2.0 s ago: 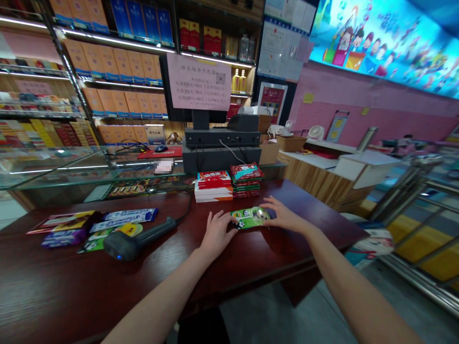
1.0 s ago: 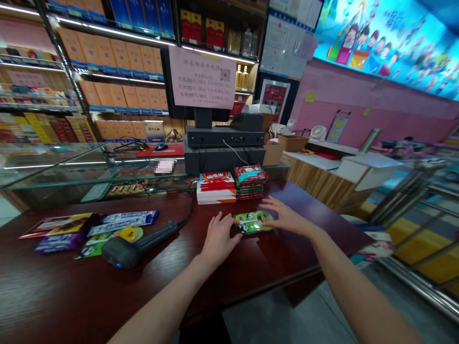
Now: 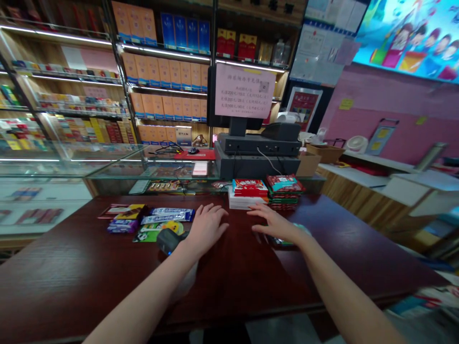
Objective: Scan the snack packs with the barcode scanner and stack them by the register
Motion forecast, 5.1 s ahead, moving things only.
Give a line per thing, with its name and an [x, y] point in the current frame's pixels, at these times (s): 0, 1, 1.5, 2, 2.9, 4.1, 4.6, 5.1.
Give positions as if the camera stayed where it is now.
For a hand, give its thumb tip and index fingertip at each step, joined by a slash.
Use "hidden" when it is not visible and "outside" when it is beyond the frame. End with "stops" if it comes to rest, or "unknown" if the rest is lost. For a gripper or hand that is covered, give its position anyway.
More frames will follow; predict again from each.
green snack pack with yellow duck: [159, 230] [159, 230] [159, 230] [160, 228] [163, 215] [173, 204] [174, 206] [179, 201]
left hand: [225, 224]/[228, 218] [176, 211]/[178, 206] [166, 218]/[169, 215] [160, 234]/[164, 223] [165, 226]/[167, 210] [174, 214]/[176, 198] [174, 216]/[178, 198] [167, 215]/[169, 197]
right hand: [251, 229]/[246, 215] [206, 223]/[201, 215] [188, 228]/[182, 220] [181, 225]/[180, 224] [180, 221]/[178, 211] [183, 216]/[182, 196] [183, 216]/[184, 198] [193, 214]/[194, 196]

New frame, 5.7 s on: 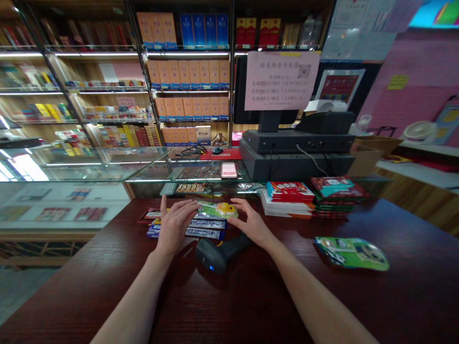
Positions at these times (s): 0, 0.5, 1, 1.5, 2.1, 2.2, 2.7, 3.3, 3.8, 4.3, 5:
green snack pack with yellow duck: [217, 210] [215, 211] [216, 209] [216, 210] [201, 200] [199, 200] [194, 198] [195, 199] [196, 199] [196, 199] [200, 200]
black handheld barcode scanner: [219, 253] [219, 253] [219, 253] [219, 253] [219, 253] [219, 253] [218, 254] [217, 236] [216, 229] [213, 243] [208, 252]
left hand: [195, 212]/[201, 206] [195, 209]/[195, 201] [202, 217]/[200, 196] [201, 219]/[200, 197] [193, 212]/[185, 191] [190, 211]/[183, 191] [186, 210]/[179, 191] [186, 210]/[180, 190] [186, 210]/[181, 190] [188, 210]/[181, 191] [190, 210]/[183, 191]
right hand: [229, 219]/[230, 201] [234, 210]/[230, 206] [235, 208]/[232, 210] [235, 207]/[231, 207] [232, 244]/[225, 231] [233, 257]/[222, 235] [233, 264]/[219, 243] [227, 247]/[218, 227] [227, 241]/[220, 224] [226, 255]/[216, 235] [220, 262]/[210, 241]

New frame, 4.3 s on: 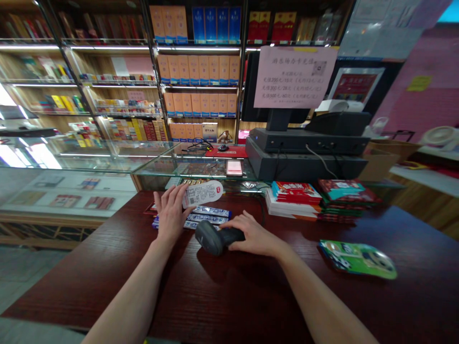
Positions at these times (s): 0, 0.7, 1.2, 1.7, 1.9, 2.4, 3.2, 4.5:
green snack pack with yellow duck: [202, 194] [205, 195] [210, 196] [213, 200] [211, 199] [216, 196] [223, 200] [225, 202]
black handheld barcode scanner: [217, 238] [210, 246] stops
left hand: [193, 205]/[187, 185] [195, 205]/[189, 185] [199, 206]/[192, 186] [199, 208]/[196, 188] [198, 207]/[195, 186] [198, 205]/[194, 186] [199, 208]/[203, 205] [204, 213]/[207, 193]
right hand: [228, 250]/[220, 231] [223, 257]/[213, 236] [233, 215]/[231, 201] [234, 211]/[232, 195] [231, 213]/[230, 195] [233, 212]/[237, 192] [237, 208]/[243, 197] [238, 213]/[240, 194]

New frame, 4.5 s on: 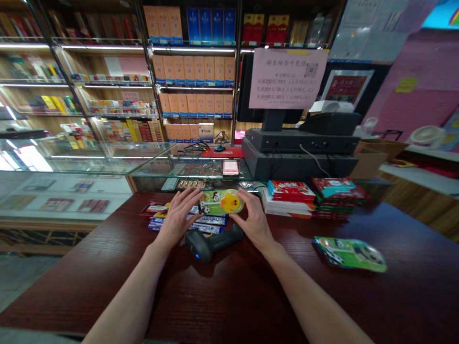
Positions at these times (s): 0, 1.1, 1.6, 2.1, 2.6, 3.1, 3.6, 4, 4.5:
green snack pack with yellow duck: [222, 202] [245, 206] [284, 216] [322, 231] [348, 243] [354, 248] stops
left hand: [200, 213]/[203, 193] [218, 215]/[229, 198] [256, 225]/[268, 207] [297, 242]/[306, 222] [325, 255]/[328, 233] [333, 259]/[334, 237] [335, 262]/[333, 238] [337, 263]/[333, 237] [331, 259]/[325, 231]
right hand: [234, 212]/[235, 193] [257, 214]/[262, 197] [295, 227]/[299, 207] [337, 243]/[338, 220] [366, 256]/[361, 230] [374, 264]/[366, 237] [374, 264]/[363, 237] [375, 264]/[363, 235] [359, 251]/[348, 230]

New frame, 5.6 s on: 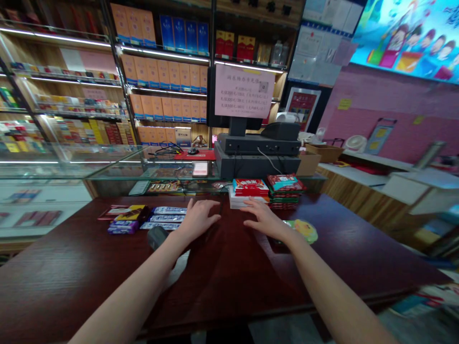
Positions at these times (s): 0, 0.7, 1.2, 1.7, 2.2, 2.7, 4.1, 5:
blue and white snack bar: [171, 210] [171, 210] [171, 210] [171, 210] [175, 209] [175, 206] [178, 195] [178, 197]
left hand: [218, 216]/[220, 206] [183, 207]/[186, 199] [163, 210]/[171, 204] [157, 211]/[167, 206] [161, 209]/[168, 204] [163, 212]/[171, 201] [163, 203]/[164, 192] [165, 203]/[168, 192]
right hand: [245, 223]/[239, 211] [213, 218]/[207, 207] [196, 216]/[191, 207] [191, 217]/[186, 211] [193, 214]/[187, 211] [193, 208]/[189, 206] [202, 200]/[196, 197] [197, 197]/[198, 196]

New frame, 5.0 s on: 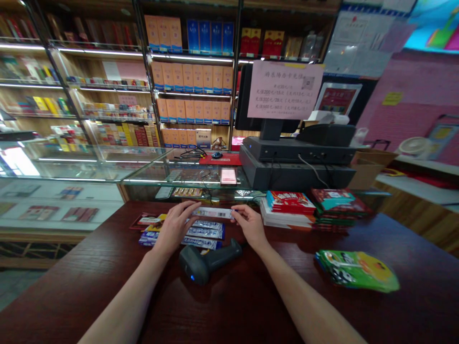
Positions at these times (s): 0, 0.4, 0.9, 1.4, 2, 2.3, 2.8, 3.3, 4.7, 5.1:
black handheld barcode scanner: [206, 262] [206, 262] [206, 262] [206, 262] [204, 264] [204, 264] [216, 235] [217, 234] [211, 258] [211, 258]
blue and white snack bar: [213, 213] [212, 214] [211, 214] [204, 209] [198, 207] [195, 206] [192, 203] [190, 202] [211, 211] [216, 220]
left hand: [196, 217]/[200, 204] [198, 217]/[202, 206] [195, 215]/[200, 205] [189, 212]/[193, 203] [184, 211]/[187, 202] [181, 210]/[184, 201] [177, 208]/[180, 199] [176, 207]/[177, 199] [193, 213]/[197, 203] [199, 218]/[205, 208]
right hand: [232, 212]/[231, 210] [229, 213]/[229, 212] [230, 214]/[227, 208] [233, 231]/[227, 222] [216, 276]/[208, 248] [214, 275]/[206, 250] [223, 247]/[220, 226] [223, 246]/[221, 228] [234, 222]/[232, 215] [231, 224]/[228, 219]

